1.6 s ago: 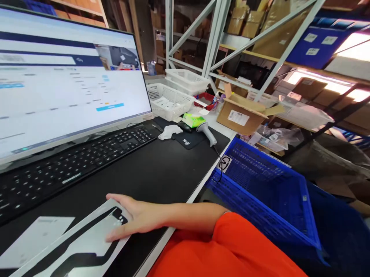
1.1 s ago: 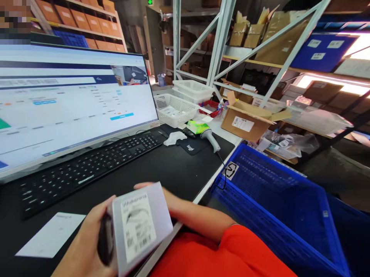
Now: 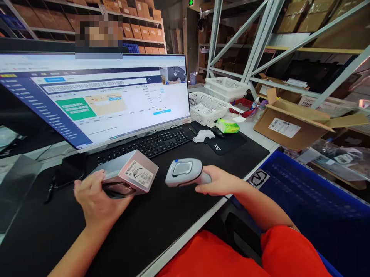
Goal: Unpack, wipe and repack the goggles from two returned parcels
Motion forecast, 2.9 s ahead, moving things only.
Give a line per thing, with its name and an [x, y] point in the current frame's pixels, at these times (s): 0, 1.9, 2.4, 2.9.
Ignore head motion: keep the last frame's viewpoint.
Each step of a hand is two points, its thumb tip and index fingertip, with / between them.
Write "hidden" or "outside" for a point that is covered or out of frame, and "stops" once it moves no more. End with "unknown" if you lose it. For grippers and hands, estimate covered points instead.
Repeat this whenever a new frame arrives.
pink and silver goggles box: [128, 174] hidden hidden [157, 201]
grey barcode scanner: [186, 173] [243, 144] stops
right hand: [196, 189]/[192, 181] [216, 133]/[216, 127] [216, 134]/[214, 129] [211, 135]/[207, 129]

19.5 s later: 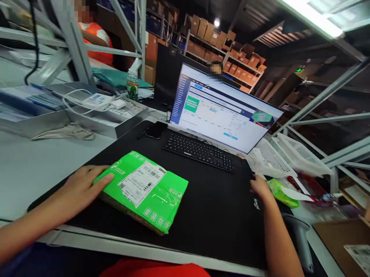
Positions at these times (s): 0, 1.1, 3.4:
black utility knife: hidden [187, 190] [153, 158]
left hand: [114, 173]/[111, 165] [121, 189]/[96, 163] [110, 195]/[116, 193]
right hand: [246, 175]/[247, 173] [206, 191]/[186, 192] [164, 160]/[153, 155]

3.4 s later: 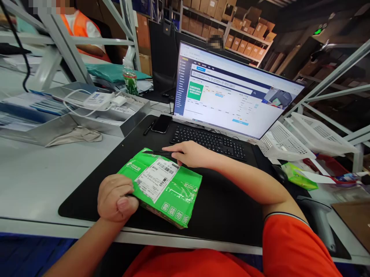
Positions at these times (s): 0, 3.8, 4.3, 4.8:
green cardboard parcel: [160, 187] hidden hidden [125, 184]
black utility knife: [162, 154] [207, 211] [206, 194] [229, 174]
right hand: [173, 154]/[161, 151] [225, 207]/[210, 202] [223, 200]/[211, 189] [240, 182]/[233, 172]

